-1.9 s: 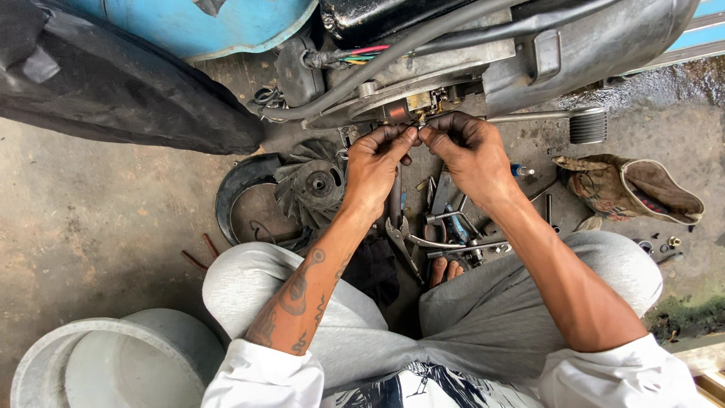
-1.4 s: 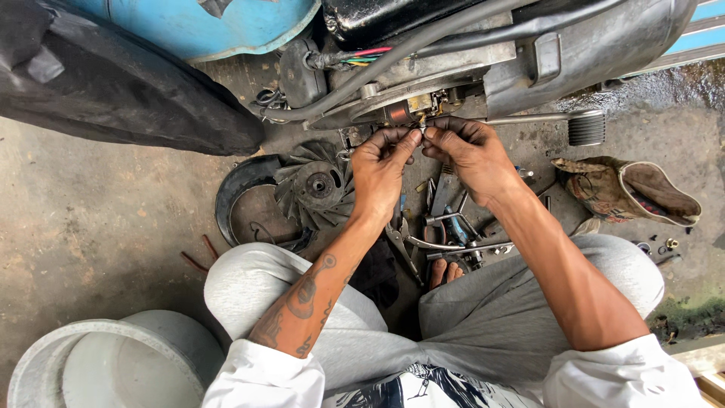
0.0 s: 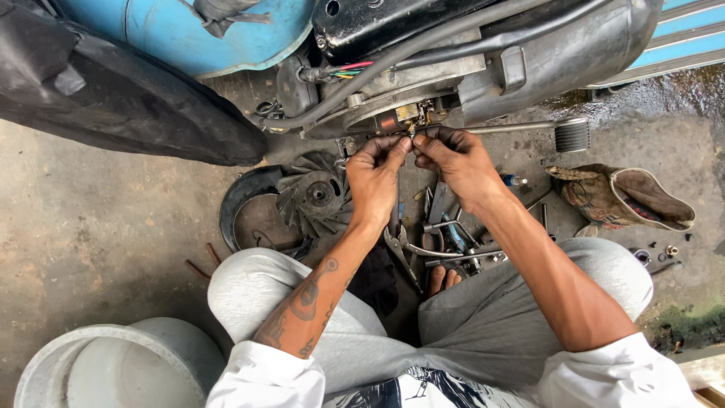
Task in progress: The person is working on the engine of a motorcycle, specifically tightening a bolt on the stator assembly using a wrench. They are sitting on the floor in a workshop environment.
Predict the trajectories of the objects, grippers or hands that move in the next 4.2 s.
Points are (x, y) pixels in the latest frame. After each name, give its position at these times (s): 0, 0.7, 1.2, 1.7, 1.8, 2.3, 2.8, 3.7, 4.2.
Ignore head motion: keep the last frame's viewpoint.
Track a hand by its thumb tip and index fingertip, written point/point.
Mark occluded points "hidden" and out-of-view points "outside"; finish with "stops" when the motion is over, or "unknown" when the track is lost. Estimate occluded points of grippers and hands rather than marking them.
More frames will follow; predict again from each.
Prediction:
right hand: (413, 135)/(413, 141) (415, 133)/(412, 146) (412, 134)/(407, 149) (404, 147)/(411, 143) (405, 156)/(408, 143) (417, 146)/(421, 139) (416, 146)/(419, 142) (412, 137)/(410, 148) (415, 137)/(413, 148)

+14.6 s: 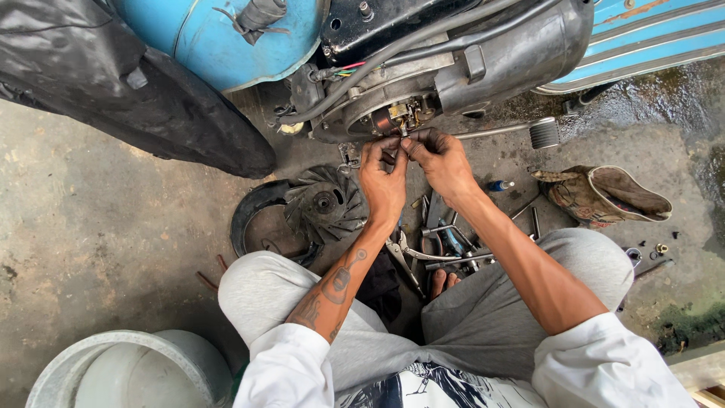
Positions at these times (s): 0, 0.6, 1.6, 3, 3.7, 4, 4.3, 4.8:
left hand: (403, 146)/(398, 141) (402, 140)/(398, 140) (401, 143)/(397, 136) (384, 147)/(394, 137) (385, 145)/(394, 141) (385, 143)/(396, 138) (381, 145)/(392, 141) (378, 140)/(388, 136)
right hand: (399, 140)/(399, 141) (399, 134)/(400, 139) (403, 134)/(402, 143) (399, 133)/(400, 154) (409, 131)/(396, 142) (406, 129)/(398, 139) (411, 123)/(391, 142) (413, 125)/(404, 142)

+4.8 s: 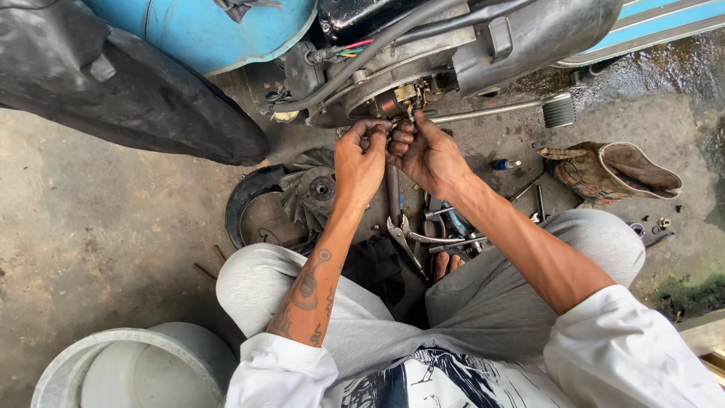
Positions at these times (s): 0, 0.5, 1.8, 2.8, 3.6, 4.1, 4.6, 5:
small silver nut: (392, 127) (391, 126) (406, 126) (415, 126) (416, 129) (412, 124) stops
left hand: (380, 129)/(390, 123) (383, 130)/(392, 125) (398, 138)/(403, 126) (416, 133)/(412, 127) (401, 133)/(407, 128) (401, 133)/(403, 123) (401, 128)/(402, 121) (406, 129)/(404, 120)
right hand: (417, 110)/(407, 129) (415, 110)/(406, 129) (402, 130)/(400, 126) (416, 147)/(417, 145) (415, 142)/(421, 130) (408, 131)/(412, 124) (407, 124)/(412, 123) (407, 123)/(412, 123)

